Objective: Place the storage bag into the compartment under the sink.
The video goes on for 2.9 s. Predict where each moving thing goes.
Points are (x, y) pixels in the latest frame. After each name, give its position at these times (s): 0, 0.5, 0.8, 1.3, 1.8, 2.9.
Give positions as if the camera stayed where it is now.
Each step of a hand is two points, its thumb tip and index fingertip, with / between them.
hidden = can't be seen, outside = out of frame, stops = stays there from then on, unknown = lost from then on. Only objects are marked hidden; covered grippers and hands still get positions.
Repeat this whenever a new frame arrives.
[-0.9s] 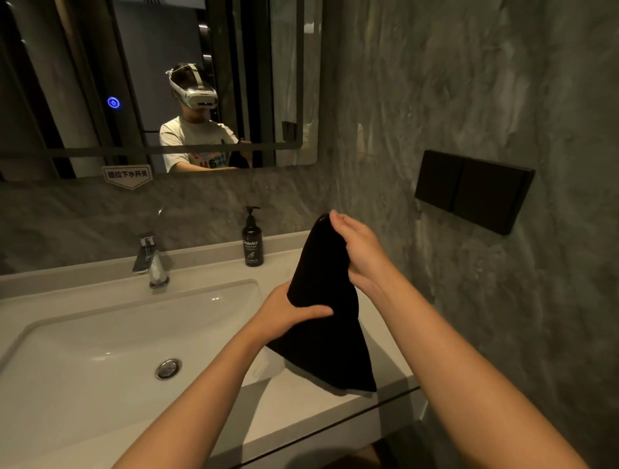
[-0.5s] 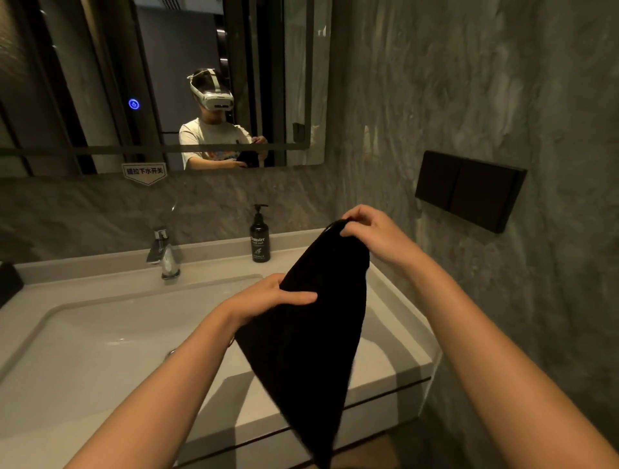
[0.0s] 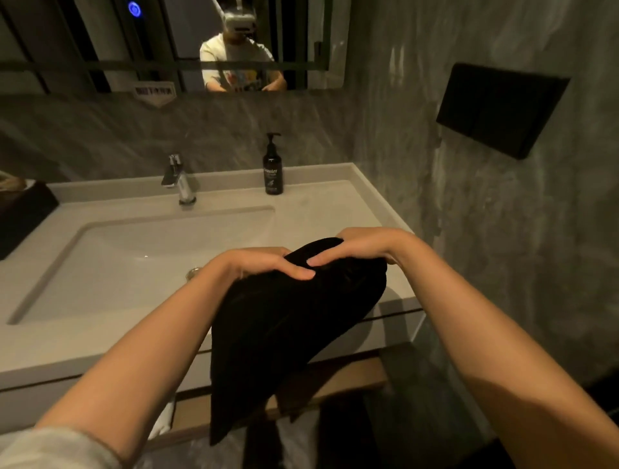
black fabric storage bag: (290, 314) (268, 365) (224, 379) (205, 463) outside (251, 387)
left hand: (311, 277)/(317, 279) (281, 304)/(279, 296) (187, 345)/(190, 367) (188, 394)/(187, 383) (224, 346)/(213, 320) (228, 331)/(211, 314)
right hand: (308, 266)/(319, 271) (291, 326)/(299, 319) (263, 373)/(275, 367) outside outside (252, 391)/(266, 378)

